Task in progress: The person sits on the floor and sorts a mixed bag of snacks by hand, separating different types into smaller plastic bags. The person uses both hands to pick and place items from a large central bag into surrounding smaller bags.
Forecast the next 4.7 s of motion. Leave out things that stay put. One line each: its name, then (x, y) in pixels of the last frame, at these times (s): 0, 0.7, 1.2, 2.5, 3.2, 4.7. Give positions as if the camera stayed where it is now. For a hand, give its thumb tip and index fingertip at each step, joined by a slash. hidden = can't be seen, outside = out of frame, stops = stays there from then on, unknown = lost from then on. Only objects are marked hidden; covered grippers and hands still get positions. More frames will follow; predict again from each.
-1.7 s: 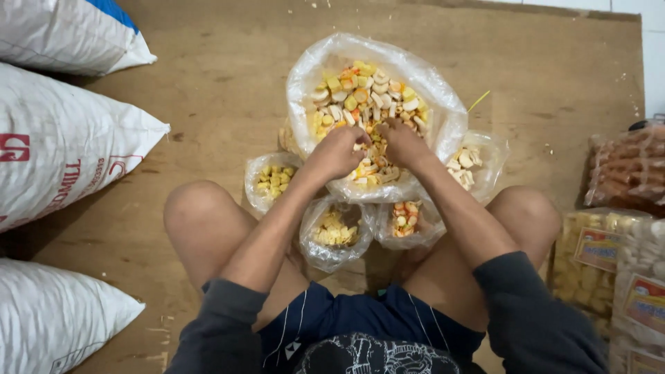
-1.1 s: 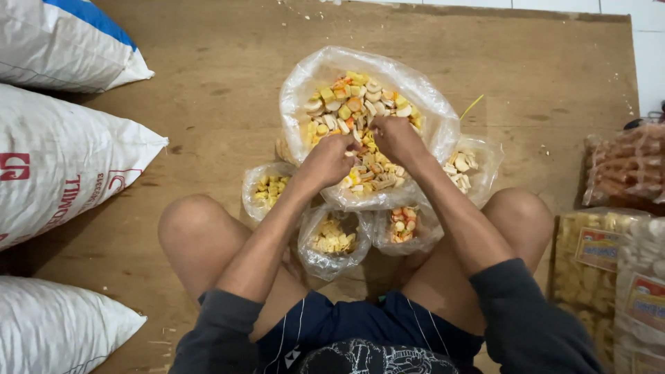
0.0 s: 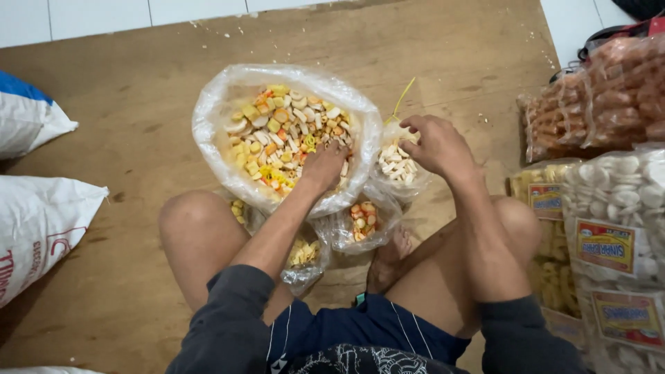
left hand: (333, 178)/(345, 154) (339, 171)/(348, 150) (349, 171)/(350, 145) (335, 155)/(339, 150) (332, 177)/(344, 159) (319, 172)/(328, 156)
right hand: (402, 144)/(402, 127) (390, 143)/(387, 130) (380, 146)/(377, 134) (402, 153)/(405, 140) (375, 143)/(373, 132) (385, 147)/(391, 136)

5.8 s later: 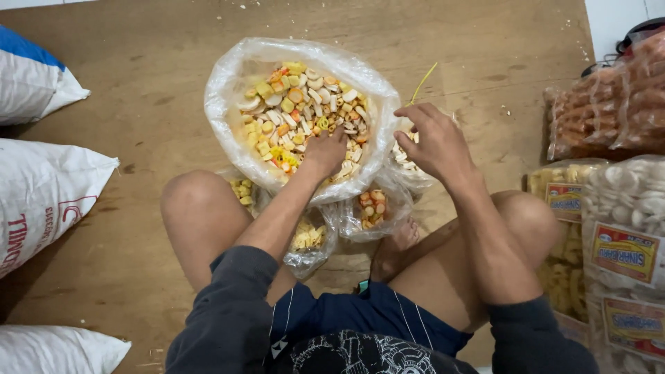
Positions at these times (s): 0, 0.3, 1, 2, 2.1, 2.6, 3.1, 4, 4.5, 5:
left hand: (335, 163)/(342, 142) (333, 161)/(342, 143) (309, 152)/(322, 125) (304, 148)/(298, 129) (304, 150)/(299, 130) (300, 146)/(296, 137) (302, 137)/(302, 131) (319, 151)/(309, 141) (314, 161)/(316, 161) (319, 160)/(321, 163)
right hand: (399, 136)/(395, 116) (386, 139)/(381, 124) (371, 142)/(372, 131) (409, 148)/(410, 121) (407, 149)/(406, 121) (404, 130)/(407, 107) (344, 144)/(335, 126) (329, 148)/(319, 134) (352, 142)/(349, 124) (358, 148)/(353, 131)

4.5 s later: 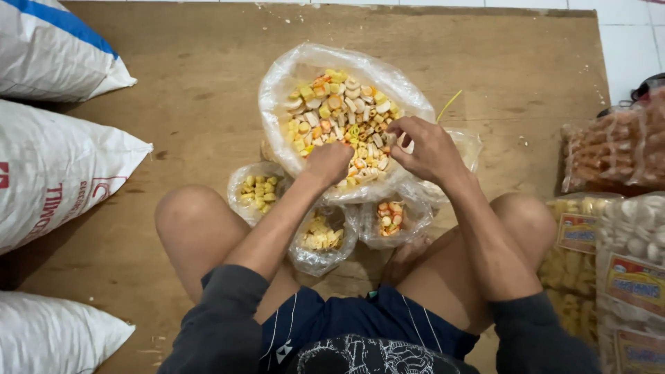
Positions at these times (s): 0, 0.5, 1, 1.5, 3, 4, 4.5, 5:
left hand: (342, 167)/(343, 167) (346, 166)/(347, 170) (349, 166)/(351, 163) (376, 153)/(380, 138) (354, 180)/(357, 177) (359, 174)/(367, 166) (364, 156)/(368, 144) (363, 143)/(370, 130)
right hand: (390, 147)/(388, 130) (394, 153)/(391, 137) (394, 154)/(388, 140) (405, 150)/(397, 136) (440, 151)/(439, 134) (412, 146)/(410, 135) (378, 166)/(376, 147) (399, 148)/(403, 141)

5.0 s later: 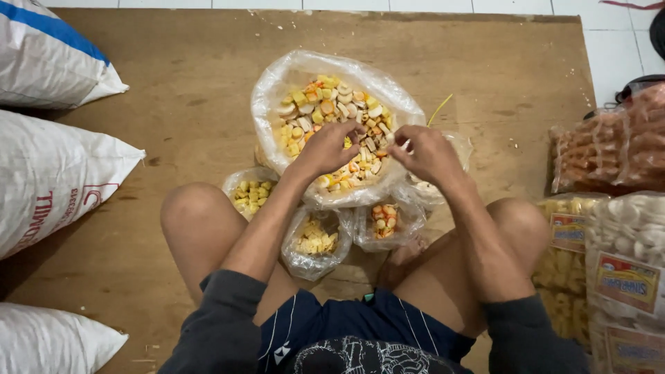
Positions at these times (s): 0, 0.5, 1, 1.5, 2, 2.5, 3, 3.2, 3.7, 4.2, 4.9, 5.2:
left hand: (356, 148)/(363, 136) (358, 185)/(369, 181) (359, 174)/(363, 171) (345, 170)/(351, 165) (349, 173)/(354, 168) (337, 165)/(340, 161) (348, 175)/(352, 161) (346, 176)/(349, 166) (350, 169)/(357, 162) (357, 180)/(377, 161) (323, 179)/(337, 145) (327, 177)/(342, 143)
right hand: (392, 153)/(395, 146) (453, 160)/(461, 151) (434, 152)/(437, 142) (417, 151)/(417, 140) (406, 153)/(405, 144) (397, 156)/(394, 147) (403, 160)/(400, 151) (401, 162)/(399, 153) (383, 167)/(375, 130) (405, 161)/(397, 147) (421, 148)/(420, 128) (365, 176)/(355, 165)

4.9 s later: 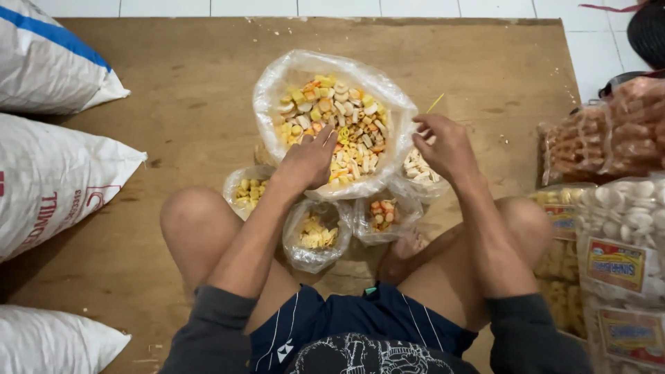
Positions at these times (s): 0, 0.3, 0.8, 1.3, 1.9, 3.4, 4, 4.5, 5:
left hand: (321, 170)/(334, 138) (325, 168)/(339, 136) (316, 156)/(332, 126) (322, 154)/(335, 128) (334, 148)/(333, 140) (386, 169)/(387, 150) (364, 146)/(367, 122) (324, 134)/(329, 120) (303, 139)/(314, 127)
right hand: (414, 138)/(412, 119) (361, 168)/(352, 158) (349, 176)/(358, 168) (358, 185)/(361, 176) (346, 154)/(352, 146) (406, 148)/(405, 130) (434, 142)/(434, 123) (350, 171)/(334, 156) (338, 164)/(332, 160)

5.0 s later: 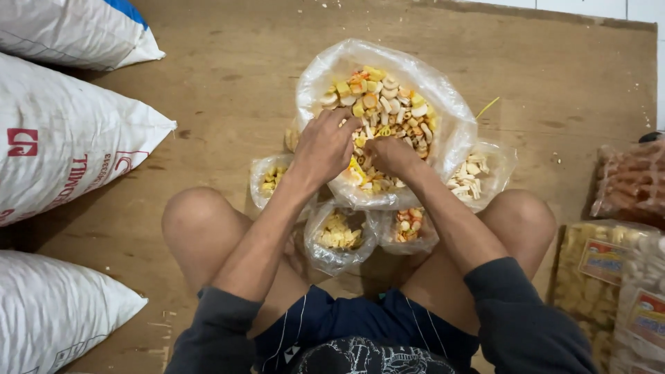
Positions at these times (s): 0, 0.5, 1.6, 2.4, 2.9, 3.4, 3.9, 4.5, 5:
bunch of white snack pieces: hidden hidden hidden hidden hidden hidden hidden (414, 133) (492, 156)
left hand: (347, 138)/(361, 126) (370, 157)/(375, 143) (384, 145)/(396, 114) (361, 150)/(377, 127) (372, 163)/(381, 150) (370, 163)/(378, 154) (369, 164)/(377, 155) (401, 150)/(396, 146) (450, 169)/(452, 161)
right hand: (376, 162)/(369, 157) (389, 156)/(387, 149) (445, 144)/(443, 128) (399, 158)/(398, 151) (397, 167)/(395, 154) (390, 165)/(390, 161) (394, 163)/(392, 158) (410, 142)/(411, 122) (486, 163)/(486, 147)

